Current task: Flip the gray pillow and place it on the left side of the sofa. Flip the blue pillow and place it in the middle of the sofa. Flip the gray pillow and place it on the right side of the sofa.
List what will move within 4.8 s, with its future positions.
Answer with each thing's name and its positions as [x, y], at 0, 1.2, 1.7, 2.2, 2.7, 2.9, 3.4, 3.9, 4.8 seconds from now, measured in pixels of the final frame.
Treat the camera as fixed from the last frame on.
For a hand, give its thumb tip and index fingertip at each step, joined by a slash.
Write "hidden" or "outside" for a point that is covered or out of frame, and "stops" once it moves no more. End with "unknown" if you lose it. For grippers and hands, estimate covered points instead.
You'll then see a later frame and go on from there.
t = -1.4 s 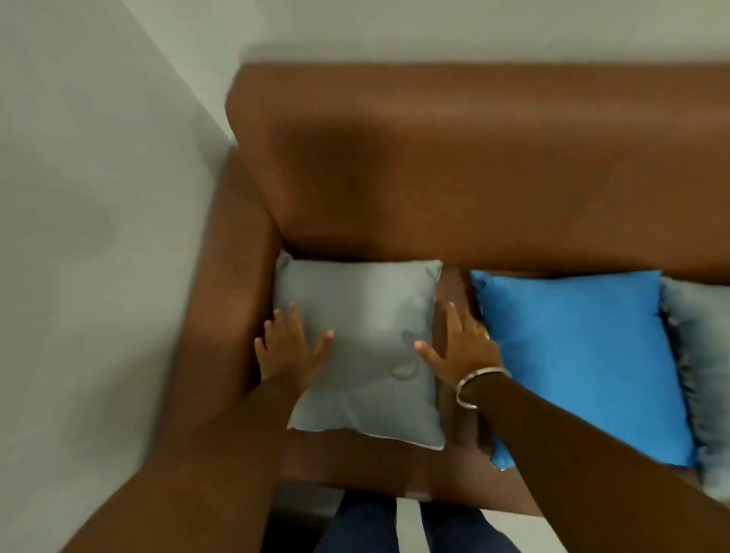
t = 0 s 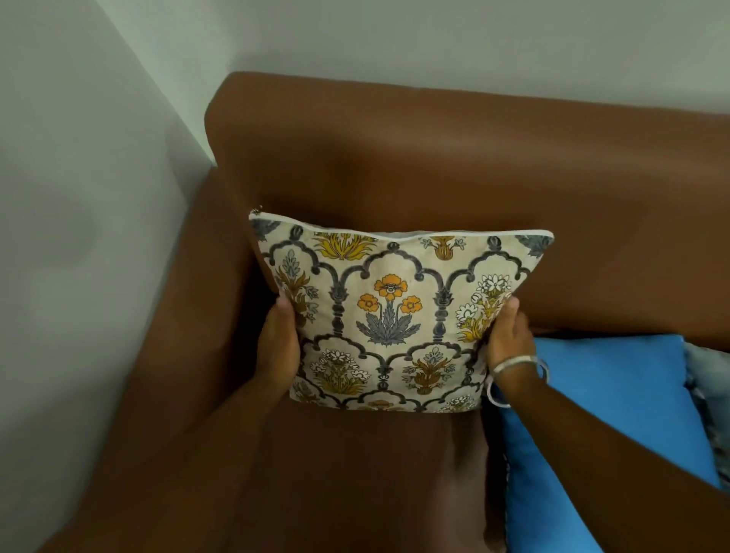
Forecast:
gray pillow with cream floral side: [394, 319] [344, 308] stops
blue pillow with fan-patterned side: [610, 428] [610, 428] [640, 478] [646, 358] [669, 349] [636, 344] [639, 350] stops
gray pillow with cream floral side: [713, 399] [713, 399] [713, 399] [713, 399] [713, 399] [713, 399] [713, 399] [726, 459] outside
left hand: [286, 293]/[303, 290] [524, 406]/[484, 351] [558, 421]/[537, 406] [556, 321]/[532, 322] [644, 398]/[668, 353] [607, 361]/[634, 314] [694, 326]/[659, 262] outside outside
right hand: [512, 297]/[504, 305] [646, 370]/[663, 326] [715, 436]/[690, 429] outside/[711, 324] [683, 428]/[689, 383] [662, 387]/[647, 344] outside outside outside

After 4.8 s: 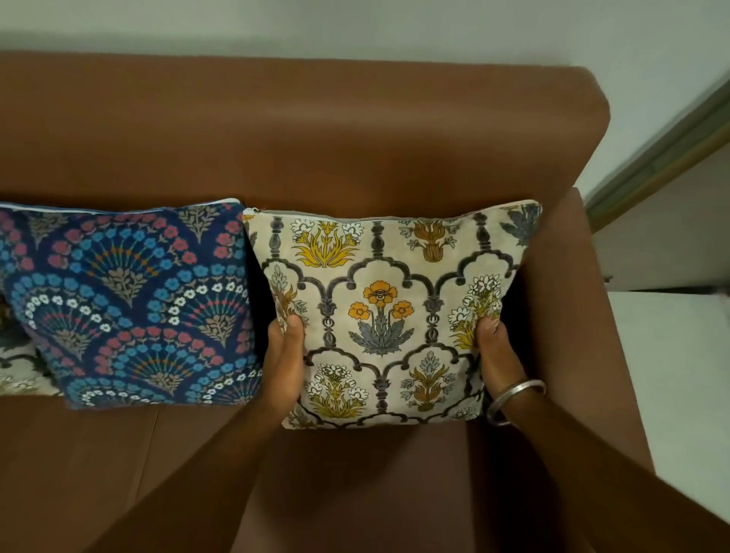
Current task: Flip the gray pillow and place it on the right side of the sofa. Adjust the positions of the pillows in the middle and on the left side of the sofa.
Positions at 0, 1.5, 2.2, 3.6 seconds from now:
gray pillow with cream floral side: [17, 363] [17, 363] [17, 363] outside
blue pillow with fan-patterned side: [137, 306] [137, 306] [139, 303] [5, 297]
gray pillow with cream floral side: [388, 319] [414, 287] [338, 299] hidden
left hand: [293, 314]/[292, 303] [315, 327]/[355, 322] outside/[56, 309] outside
right hand: [482, 317]/[475, 303] [446, 249]/[478, 198] [210, 267]/[261, 262] outside

